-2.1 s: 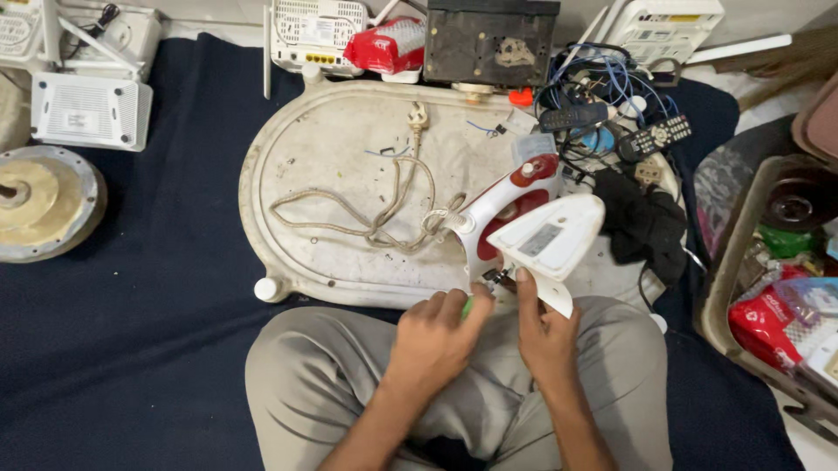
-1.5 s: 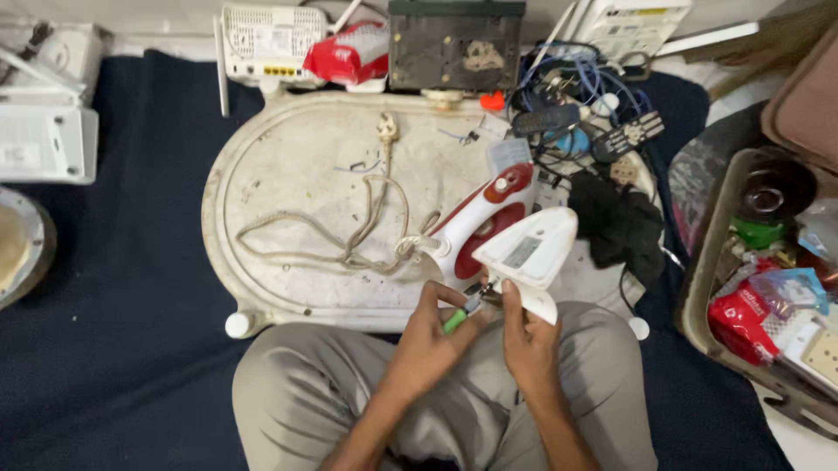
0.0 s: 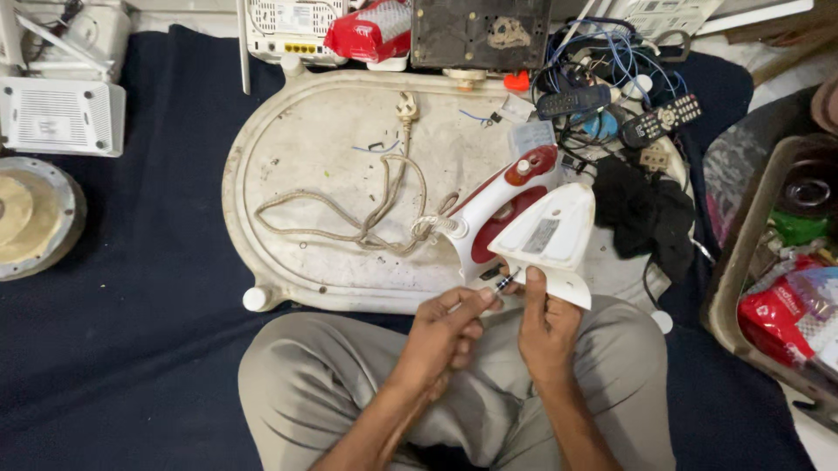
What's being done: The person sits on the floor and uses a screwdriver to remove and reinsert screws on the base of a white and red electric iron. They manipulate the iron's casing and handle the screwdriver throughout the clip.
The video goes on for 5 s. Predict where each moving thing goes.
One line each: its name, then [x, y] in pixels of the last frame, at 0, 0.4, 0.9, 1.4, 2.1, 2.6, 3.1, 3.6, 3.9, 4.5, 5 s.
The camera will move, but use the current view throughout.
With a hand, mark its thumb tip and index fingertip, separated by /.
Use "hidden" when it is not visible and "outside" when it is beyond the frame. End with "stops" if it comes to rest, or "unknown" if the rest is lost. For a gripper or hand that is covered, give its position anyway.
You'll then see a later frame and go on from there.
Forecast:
green-handled screwdriver: [492, 294] [496, 297] [489, 290] [471, 283] [533, 357] [531, 345] [530, 333] [541, 333] [556, 349] [544, 305] [550, 319]
white plastic iron heel cover: [547, 243] [558, 247] [537, 238] [527, 237] [611, 282] [601, 254] [606, 238] [618, 245] [625, 262] [601, 240] [621, 239]
left hand: [484, 297]/[491, 313] [502, 309]/[490, 293] [493, 303]/[480, 296] [470, 284]/[461, 296] [518, 389]/[515, 354] [500, 398]/[530, 342] [531, 345]/[520, 335] [535, 376]/[538, 328] [532, 400]/[543, 349] [547, 329]/[525, 316] [566, 331]/[535, 300]
right hand: [533, 272]/[514, 269] [539, 271]/[520, 270] [526, 269]/[504, 268] [514, 266]/[497, 272] [634, 294]/[565, 315] [620, 290]/[553, 313] [612, 287]/[550, 301] [633, 282]/[571, 308] [640, 289]/[568, 320] [610, 264]/[565, 308] [637, 265]/[578, 282]

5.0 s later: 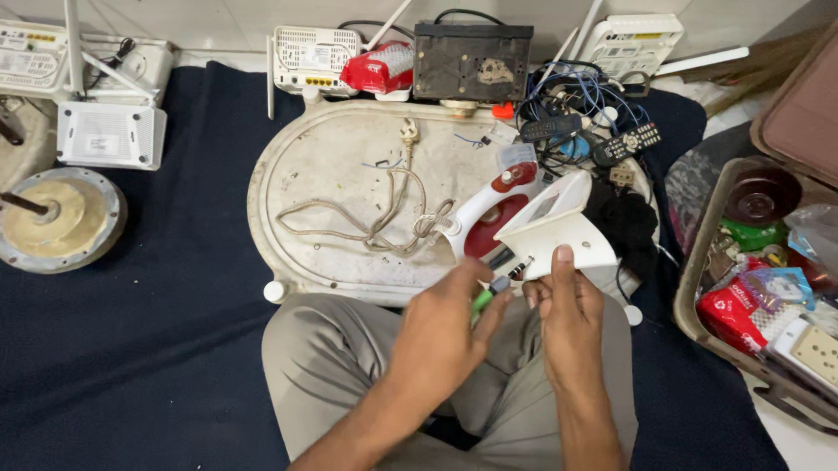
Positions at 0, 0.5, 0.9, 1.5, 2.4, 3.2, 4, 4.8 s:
green-handled screwdriver: [496, 287] [501, 279] [492, 271] [502, 275] [504, 274] [502, 277] [516, 278] [521, 272]
white plastic iron heel cover: [555, 230] [561, 217] [561, 217] [571, 212] [570, 212] [586, 215] [597, 216] [610, 208]
left hand: [509, 295]/[485, 272] [492, 273]/[484, 280] [476, 307]/[490, 259] [497, 278]/[504, 295] [487, 313]/[496, 254] [512, 284]/[498, 275] [513, 279]/[506, 294] [514, 273]/[505, 281]
right hand: [567, 249]/[527, 267] [570, 255]/[525, 259] [566, 251]/[526, 252] [578, 255]/[537, 253] [576, 242]/[532, 250] [587, 252]/[549, 239] [601, 259]/[560, 245] [614, 252]/[567, 232]

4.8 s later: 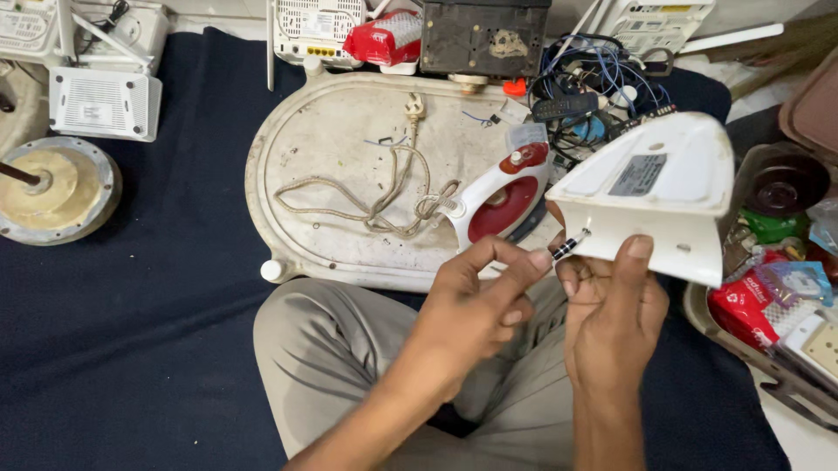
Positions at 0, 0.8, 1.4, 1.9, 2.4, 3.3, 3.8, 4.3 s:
green-handled screwdriver: [543, 263] [550, 262] [540, 259] [521, 273] [521, 268] [527, 261] [532, 261] [500, 300]
white plastic iron heel cover: [647, 198] [662, 192] [627, 197] [610, 200] [595, 205] [602, 195] [614, 205] [603, 231]
left hand: [536, 264]/[525, 272] [545, 261]/[534, 278] [525, 297]/[531, 252] [514, 265]/[515, 273] [522, 285]/[514, 242] [508, 295]/[517, 240] [538, 280]/[525, 260] [513, 282]/[517, 284]
right hand: [648, 246]/[595, 222] [660, 245]/[599, 206] [620, 233]/[561, 232] [604, 246]/[560, 239] [589, 237]/[545, 240] [598, 231]/[550, 245] [604, 241]/[556, 239] [546, 280]/[550, 268]

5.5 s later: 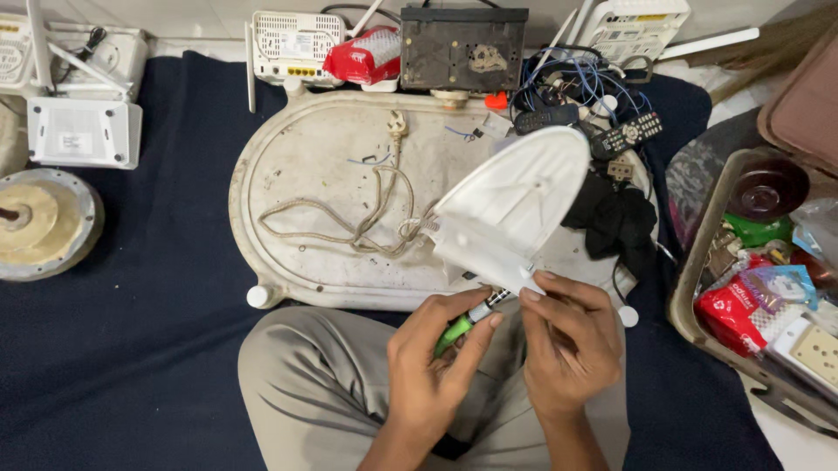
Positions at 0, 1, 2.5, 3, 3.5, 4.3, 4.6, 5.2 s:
green-handled screwdriver: [475, 314] [479, 308] [450, 271] [452, 268] [452, 270] [472, 260] [464, 281] [466, 269]
white plastic iron heel cover: [507, 218] [487, 272] [468, 227] [455, 245] [473, 224] [483, 210] [473, 222] [476, 233]
left hand: [493, 321]/[478, 293] [454, 350]/[481, 280] [462, 282]/[443, 266] [453, 288]/[440, 266] [463, 281]/[446, 272] [473, 268]/[461, 278] [459, 268]/[456, 280] [471, 284]/[459, 253]
right hand: [519, 294]/[533, 292] [549, 291]/[555, 271] [494, 255]/[497, 228] [498, 254]/[496, 225] [499, 253]/[498, 227] [514, 250]/[513, 232] [508, 255]/[510, 239] [519, 248]/[524, 225]

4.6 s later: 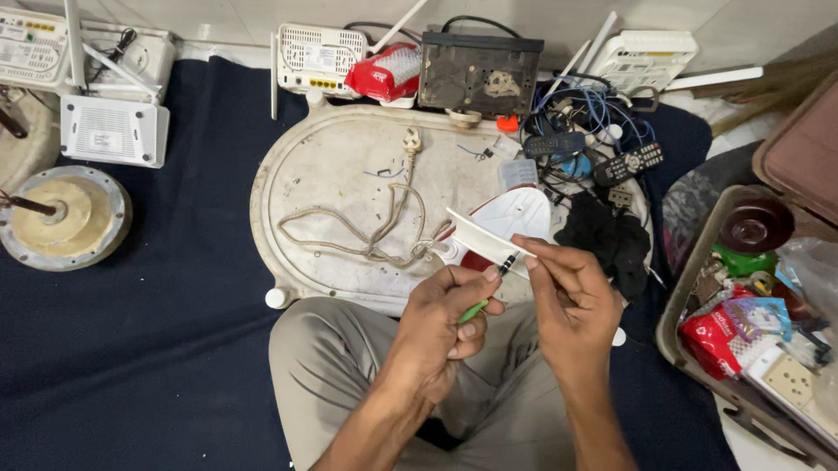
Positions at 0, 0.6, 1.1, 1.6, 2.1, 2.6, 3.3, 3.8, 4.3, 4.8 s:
green-handled screwdriver: [491, 285] [496, 275] [508, 270] [512, 272] [509, 270] [500, 280] [502, 278] [500, 274] [486, 281] [477, 283]
white plastic iron heel cover: [500, 230] [503, 241] [518, 238] [518, 235] [521, 237] [511, 250] [503, 256] [495, 256] [503, 274] [477, 263]
left hand: [488, 274]/[483, 284] [499, 289]/[490, 260] [507, 292]/[496, 277] [506, 276]/[496, 290] [477, 309]/[499, 252] [505, 290]/[495, 274] [497, 280]/[488, 290] [487, 295]/[490, 271] [467, 309]/[489, 272] [469, 321]/[478, 280]
right hand: [532, 263]/[535, 248] [543, 256]/[549, 235] [551, 258]/[552, 238] [560, 257]/[564, 237] [561, 250]/[561, 232] [545, 259]/[546, 240] [546, 257]/[545, 242] [542, 250]/[536, 237] [527, 251]/[522, 240] [517, 261]/[511, 246]

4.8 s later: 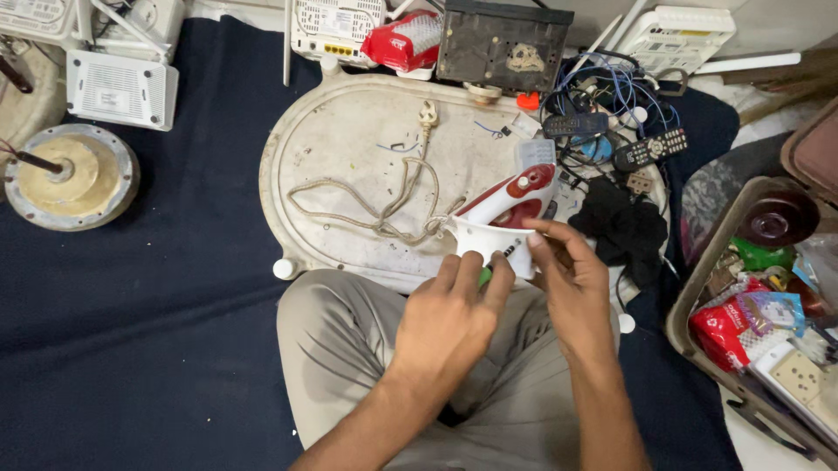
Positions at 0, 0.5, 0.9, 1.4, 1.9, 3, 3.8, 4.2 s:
green-handled screwdriver: [494, 264] [490, 268] [499, 266] [516, 261] [516, 264] [516, 257] stops
white plastic iron heel cover: [492, 245] [495, 248] [493, 249] [509, 241] [525, 233] [538, 231] [539, 226] [532, 232]
left hand: [483, 302]/[494, 261] [476, 302]/[491, 260] [484, 302]/[494, 264] [516, 283]/[506, 279] [514, 268]/[510, 285] [511, 278]/[503, 263] [512, 266]/[503, 271] [512, 279]/[502, 262]
right hand: [534, 244]/[528, 228] [518, 274]/[520, 248] [519, 271]/[525, 251] [535, 258]/[541, 236] [541, 255]/[549, 232] [547, 255]/[552, 229] stops

